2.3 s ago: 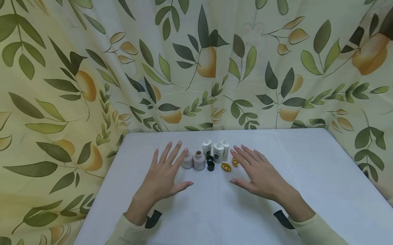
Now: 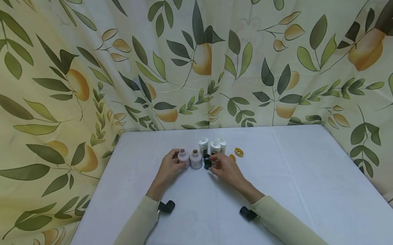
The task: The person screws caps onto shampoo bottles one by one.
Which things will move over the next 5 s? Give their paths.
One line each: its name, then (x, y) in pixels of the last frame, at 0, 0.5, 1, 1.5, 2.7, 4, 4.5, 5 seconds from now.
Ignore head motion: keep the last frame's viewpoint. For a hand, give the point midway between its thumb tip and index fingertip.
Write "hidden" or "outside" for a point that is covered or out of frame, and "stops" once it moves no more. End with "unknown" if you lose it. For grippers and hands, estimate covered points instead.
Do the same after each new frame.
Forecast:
pale pink bottle: (184, 158) (181, 158) (177, 161) (177, 160) (180, 150) (192, 148) (198, 148) (203, 151)
black screw cap: (208, 165) (207, 166) (206, 168) (208, 168) (216, 155) (225, 131) (223, 129) (216, 132)
left hand: (193, 157) (190, 156) (186, 159) (185, 158) (187, 149) (199, 145) (205, 145) (210, 148)
right hand: (217, 164) (215, 166) (213, 169) (213, 169) (221, 155) (232, 133) (231, 129) (224, 131)

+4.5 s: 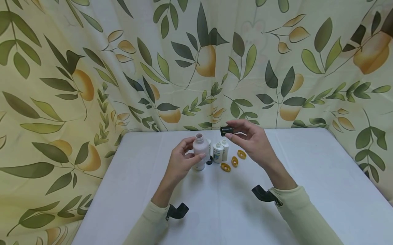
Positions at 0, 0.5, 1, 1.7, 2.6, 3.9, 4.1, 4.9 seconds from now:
pale pink bottle: (201, 149) (206, 152) (210, 155) stops
black screw cap: (227, 131) (220, 133) (213, 138) (212, 142) stops
left hand: (208, 146) (213, 150) (217, 152) (218, 154) (217, 152) (218, 156) (219, 156) (216, 155)
right hand: (234, 130) (228, 132) (221, 137) (219, 142) (218, 143) (217, 143) (215, 145) (218, 144)

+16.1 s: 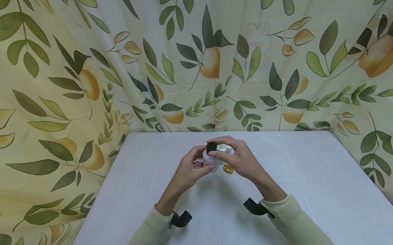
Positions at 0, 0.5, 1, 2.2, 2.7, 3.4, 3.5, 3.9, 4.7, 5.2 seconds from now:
pale pink bottle: (211, 159) (209, 160) (208, 163) (197, 171) (193, 173) (186, 177) (185, 179) (182, 180) (175, 182) (171, 182)
black screw cap: (212, 148) (211, 150) (209, 154) (197, 162) (192, 165) (185, 170) (184, 171) (180, 173) (174, 174) (169, 174)
left hand: (219, 157) (219, 158) (217, 161) (206, 168) (202, 171) (195, 176) (193, 176) (190, 177) (183, 180) (178, 180)
right hand: (216, 148) (215, 151) (215, 154) (203, 162) (198, 165) (191, 170) (191, 171) (187, 172) (180, 174) (175, 175)

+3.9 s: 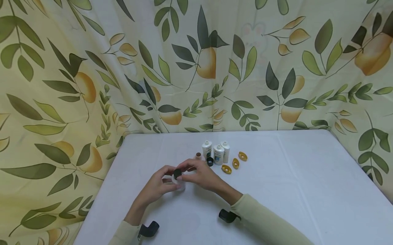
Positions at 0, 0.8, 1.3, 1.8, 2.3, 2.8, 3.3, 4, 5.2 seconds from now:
pale pink bottle: (179, 182) (172, 184) (169, 184) stops
black screw cap: (177, 174) (171, 176) (166, 176) stops
left hand: (187, 178) (181, 181) (176, 181) (176, 180) (178, 171) (186, 161) (198, 157) (206, 156) (207, 159)
right hand: (184, 173) (178, 175) (173, 176) (179, 172) (194, 166) (205, 163) (211, 162) (212, 165) (214, 166)

